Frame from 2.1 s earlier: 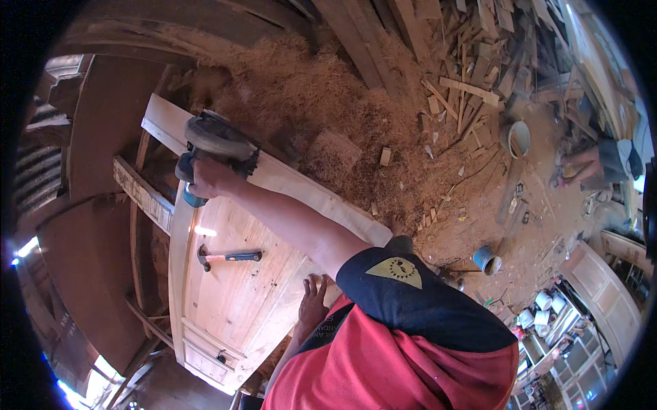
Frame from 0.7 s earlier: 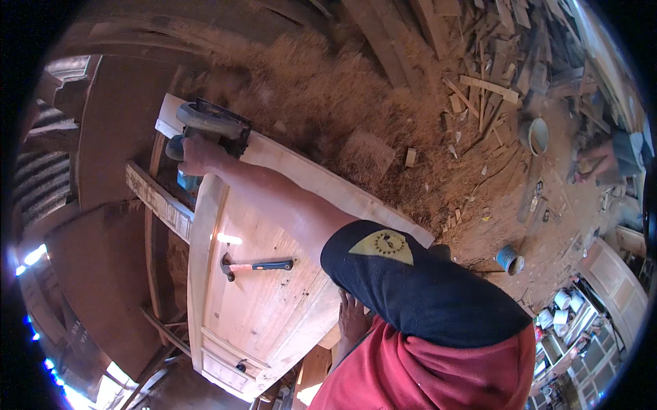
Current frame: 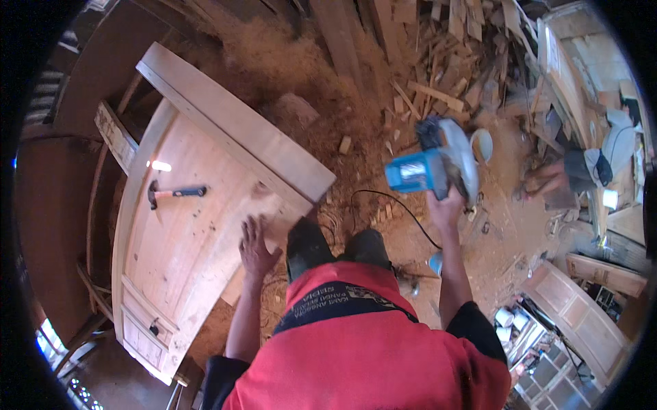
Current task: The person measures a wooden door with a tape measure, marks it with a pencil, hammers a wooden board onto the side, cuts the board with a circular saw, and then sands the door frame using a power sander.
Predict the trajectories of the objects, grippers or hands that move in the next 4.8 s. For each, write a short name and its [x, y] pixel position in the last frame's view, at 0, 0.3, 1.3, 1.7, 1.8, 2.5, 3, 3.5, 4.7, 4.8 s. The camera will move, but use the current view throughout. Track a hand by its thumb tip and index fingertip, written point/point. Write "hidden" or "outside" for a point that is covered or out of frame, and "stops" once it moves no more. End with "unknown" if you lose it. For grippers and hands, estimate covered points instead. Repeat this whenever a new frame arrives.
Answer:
teal circular saw: [439, 164] [478, 272] [398, 148] [372, 152] stops
long wooden guide board: [238, 128] [238, 128] [238, 128] [238, 128] [238, 128] [238, 128] [224, 143] [164, 245] outside outside
left hand: [278, 250]/[259, 216] [288, 235]/[266, 202] [272, 256]/[252, 227] [278, 241]/[257, 219] [276, 247]/[257, 220] [273, 237]/[261, 205] [245, 268]/[233, 246] [253, 305]/[233, 300] outside outside
right hand: [427, 188]/[438, 179] [471, 277]/[482, 272] [379, 159]/[383, 146] [353, 166]/[354, 161] [348, 172]/[349, 168] [397, 240]/[397, 238] [291, 210]/[282, 207] [240, 288]/[231, 270] [224, 310]/[223, 305] [212, 313]/[211, 308]

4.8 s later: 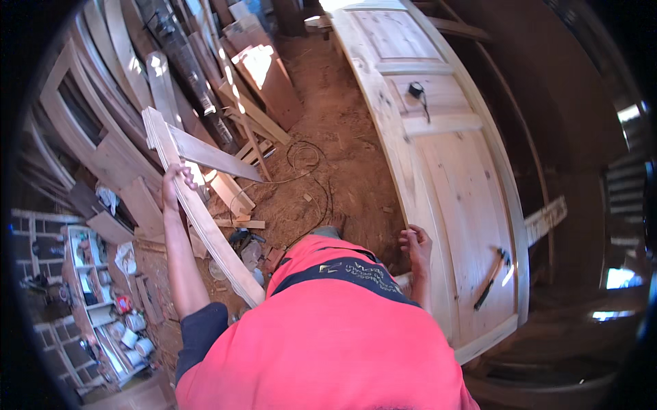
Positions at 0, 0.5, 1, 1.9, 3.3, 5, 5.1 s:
long wooden guide board: [197, 215] [197, 122] [209, 73] [220, 35] hidden hidden hidden
claw hammer with orange and black handle: [493, 278] [493, 278] [493, 278] [493, 278] [483, 263] [259, 208] [258, 210]
black tape measure: [416, 90] [416, 90] [416, 90] [416, 90] [418, 122] [264, 197] [263, 201]
left hand: [179, 166]/[182, 164] [151, 106]/[153, 114] [166, 86]/[169, 93] [233, 62]/[234, 65] [421, 121]/[416, 122] [449, 276]/[457, 282] [446, 276]/[454, 282]
right hand: [408, 231]/[408, 226] [398, 148]/[396, 147] [387, 72]/[386, 74] [355, 109]/[360, 113] [458, 258]/[456, 263] [258, 196]/[251, 197] [259, 201]/[250, 204]

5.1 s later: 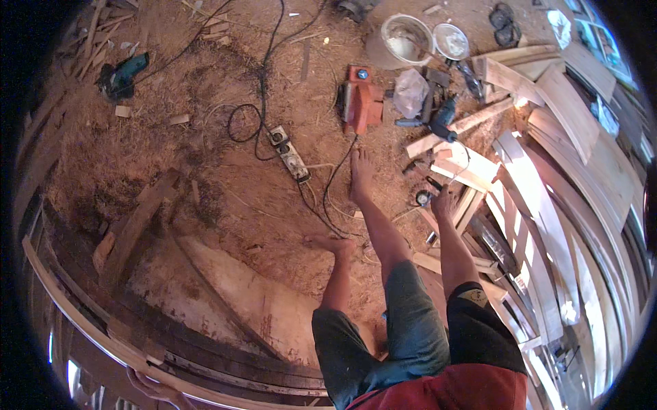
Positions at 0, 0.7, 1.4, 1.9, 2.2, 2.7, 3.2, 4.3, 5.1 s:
orange electric planer (power sander): [360, 99] [361, 103] outside hidden hidden hidden hidden hidden hidden
left hand: [144, 378]/[132, 369] [151, 379]/[132, 371] [193, 349]/[181, 339] outside outside [55, 294]/[52, 297] [39, 253]/[39, 266] [109, 339]/[124, 352] [106, 342]/[121, 355]
right hand: [429, 192]/[439, 181] [355, 110]/[380, 109] unknown

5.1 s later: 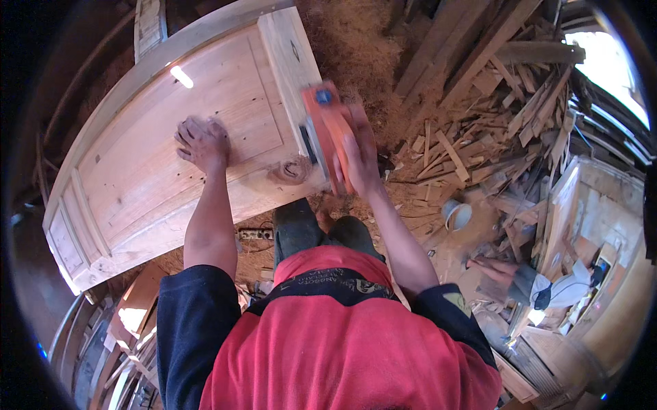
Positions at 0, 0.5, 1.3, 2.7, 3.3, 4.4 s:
orange electric planer (power sander): [335, 135] [344, 165] [326, 182] [292, 77] [282, 23] [304, 53]
right hand: [349, 138]/[337, 129] [359, 180]/[347, 174] [338, 203]/[328, 203] [305, 58]/[297, 86] outside/[284, 11] [317, 30]/[311, 56]

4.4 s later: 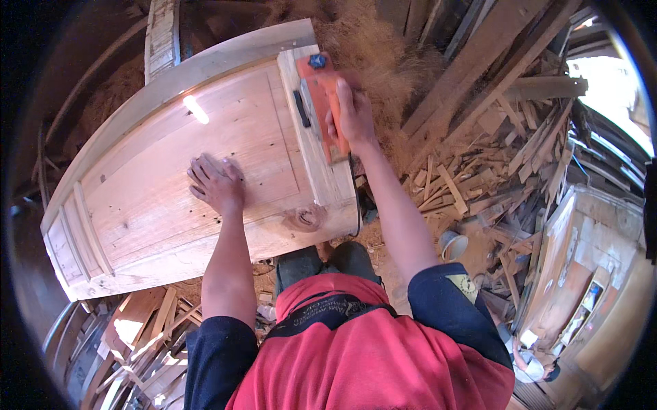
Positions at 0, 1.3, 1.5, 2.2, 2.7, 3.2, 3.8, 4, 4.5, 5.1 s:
orange electric planer (power sander): [324, 106] [357, 199] [342, 151] [309, 24] [358, 222] [352, 185] [313, 62] [310, 34] [355, 201] [352, 193]
right hand: [340, 83]/[331, 108] [371, 211]/[356, 207] [355, 149]/[341, 154] outside/[317, 6] [373, 236]/[360, 225] [368, 199]/[352, 197] [329, 32]/[318, 54] outside/[317, 10] [379, 210]/[365, 196] [368, 205]/[356, 192]

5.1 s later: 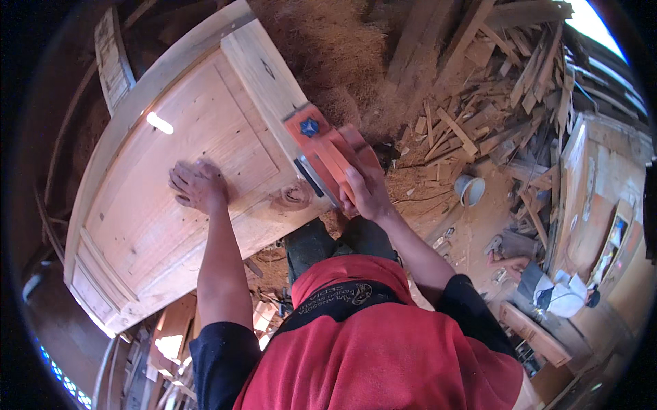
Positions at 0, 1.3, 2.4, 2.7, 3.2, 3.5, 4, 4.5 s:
orange electric planer (power sander): [330, 159] [238, 8] [276, 120] [247, 82] [221, 29] [233, 41] [365, 220] [321, 132]
right hand: [349, 167]/[336, 157] outside [291, 112]/[287, 132] [256, 58]/[257, 85] outside/[218, 20] outside/[214, 23] [387, 244]/[373, 235] [340, 132]/[328, 148]

